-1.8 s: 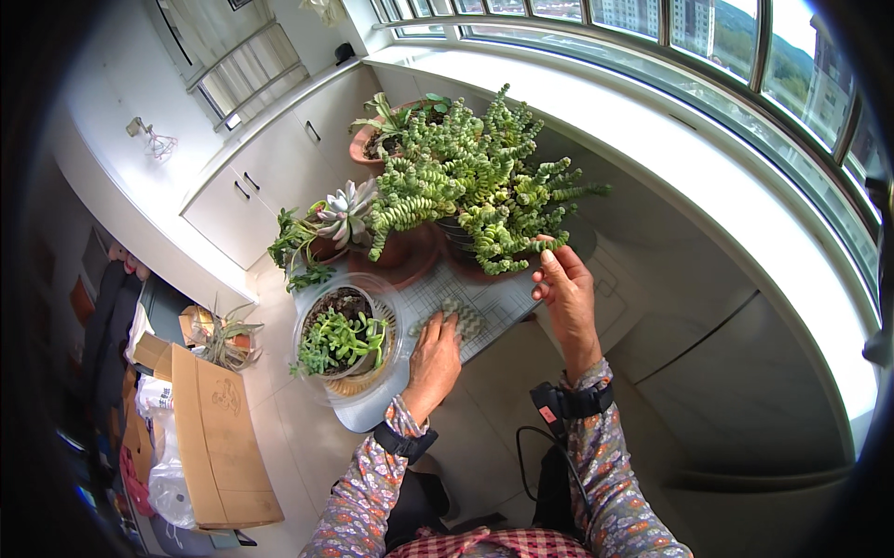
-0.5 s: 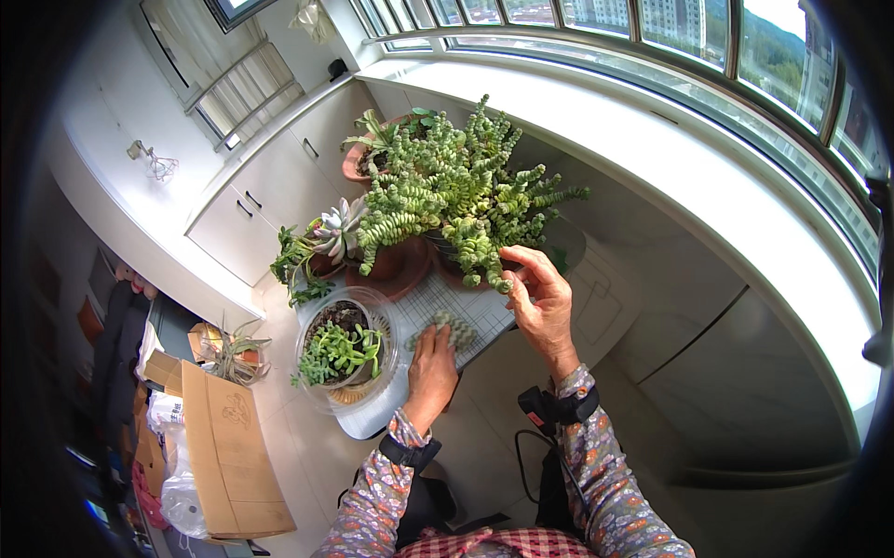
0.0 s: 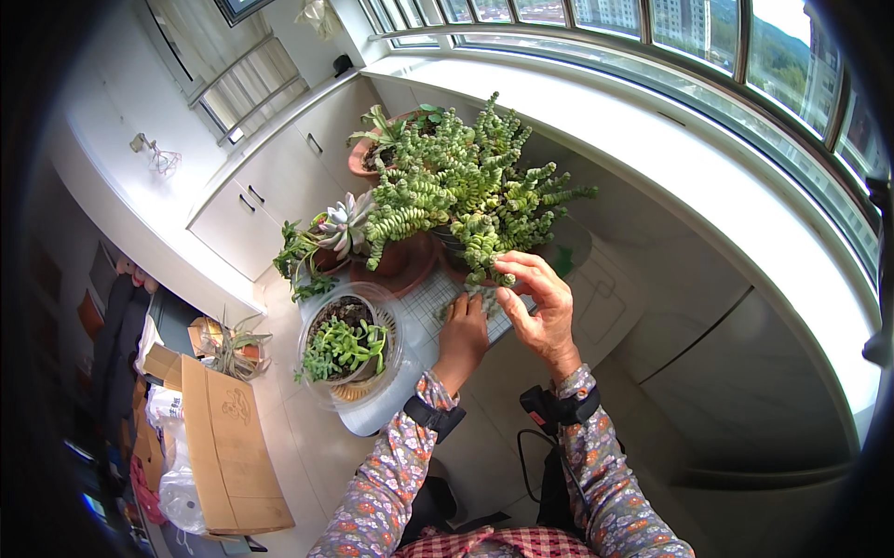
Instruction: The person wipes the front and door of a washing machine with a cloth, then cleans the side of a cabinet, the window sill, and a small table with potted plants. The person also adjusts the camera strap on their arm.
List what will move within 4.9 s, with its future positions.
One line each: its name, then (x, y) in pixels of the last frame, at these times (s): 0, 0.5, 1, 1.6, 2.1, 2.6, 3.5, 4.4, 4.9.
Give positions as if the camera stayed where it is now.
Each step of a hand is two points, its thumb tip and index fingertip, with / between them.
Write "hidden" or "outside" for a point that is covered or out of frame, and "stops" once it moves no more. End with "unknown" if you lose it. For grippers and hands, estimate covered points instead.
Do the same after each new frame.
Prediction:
pale green cleaning cloth: (468, 303) (465, 328) (480, 317) (484, 316) (442, 281) (470, 338) (474, 342) (595, 362) (858, 347)
left hand: (482, 318)/(476, 296) (472, 347)/(470, 323) (492, 331)/(489, 307) (492, 336)/(490, 312) (447, 299)/(440, 276) (481, 356)/(479, 327) (477, 362)/(482, 332) (488, 454)/(511, 399) (375, 462)/(378, 447)
right hand: (500, 289)/(496, 263) (494, 292)/(491, 268) (497, 292)/(492, 269) (506, 290)/(505, 263) (538, 280)/(540, 250) (606, 253)/(606, 232) (603, 255)/(602, 237) (599, 376)/(606, 333) (847, 335)/(858, 325)

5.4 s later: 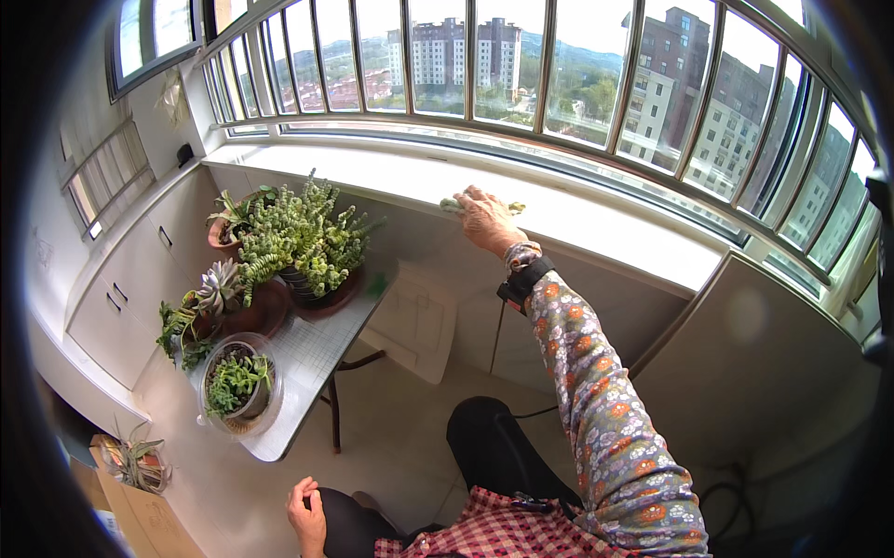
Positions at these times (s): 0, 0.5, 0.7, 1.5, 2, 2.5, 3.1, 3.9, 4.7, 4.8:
pale green cleaning cloth: (479, 206) (652, 239) (560, 205) (614, 229) (499, 195) (533, 213) (551, 221) (620, 237) (636, 249) (627, 246)
left hand: (315, 493)/(308, 481) (319, 492)/(315, 481) (318, 493)/(314, 483) (313, 492)/(314, 484) (318, 490)/(317, 482) (319, 489)/(319, 481) (338, 450)/(338, 439) (513, 193)/(508, 197) (500, 183)/(496, 189) (501, 182)/(497, 189)
right hand: (464, 214)/(463, 196) (631, 228)/(639, 223) (537, 200)/(548, 194) (592, 220)/(602, 212) (473, 186)/(483, 185) (515, 215)/(518, 201) (526, 216)/(536, 206) (604, 224)/(608, 219) (620, 237)/(627, 232) (612, 235)/(619, 228)

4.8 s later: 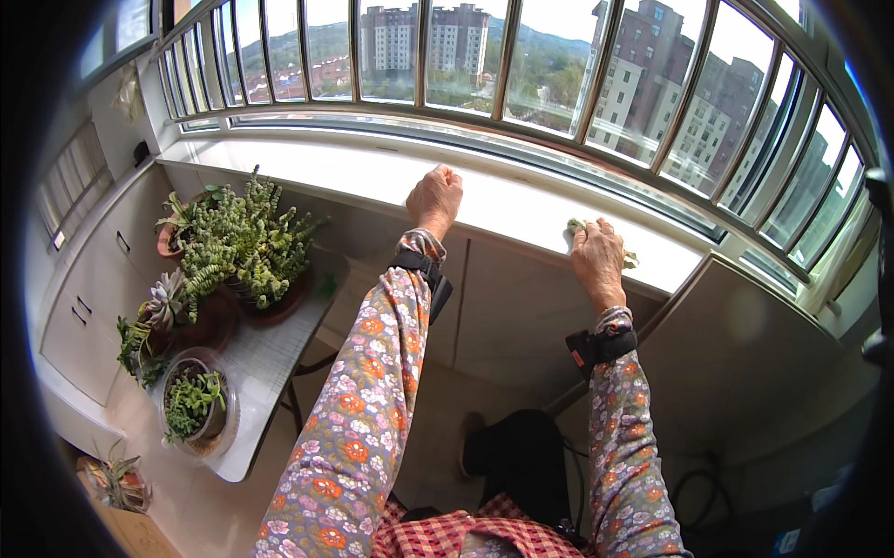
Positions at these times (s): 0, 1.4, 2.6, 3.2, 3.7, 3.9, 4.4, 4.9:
left hand: (456, 173)/(452, 181) (443, 353)/(442, 348) (447, 330)/(450, 332) (421, 310)/(431, 307) (434, 288)/(441, 288) (427, 284)/(434, 282) (391, 267)/(396, 266) (375, 275)/(380, 275)
right hand: (579, 230)/(586, 222) (400, 411)/(389, 419) (401, 410)/(407, 415) (409, 411)/(411, 414) (421, 438)/(401, 416) (410, 426)/(395, 416) (382, 449)/(370, 459) (361, 456)/(360, 470)

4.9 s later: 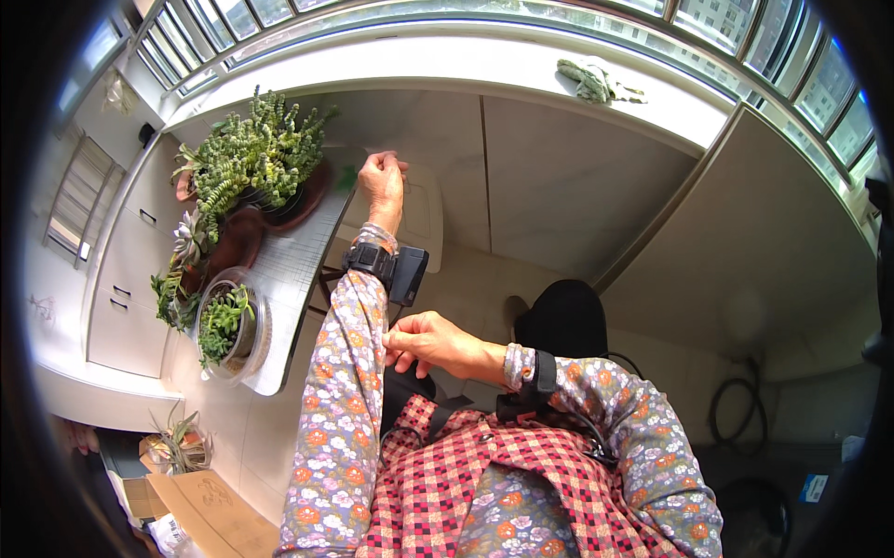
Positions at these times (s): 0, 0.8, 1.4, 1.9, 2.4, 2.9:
left hand: (391, 154)/(396, 155) (424, 213)/(433, 212) (554, 304)/(555, 302) (560, 296)/(563, 297) (533, 310)/(537, 295) (386, 293)/(384, 285)
right hand: (384, 337)/(386, 354) (476, 178)/(464, 192) (494, 151)/(490, 161) (479, 180)/(484, 180) (497, 135)/(490, 145) (573, 75)/(588, 65)

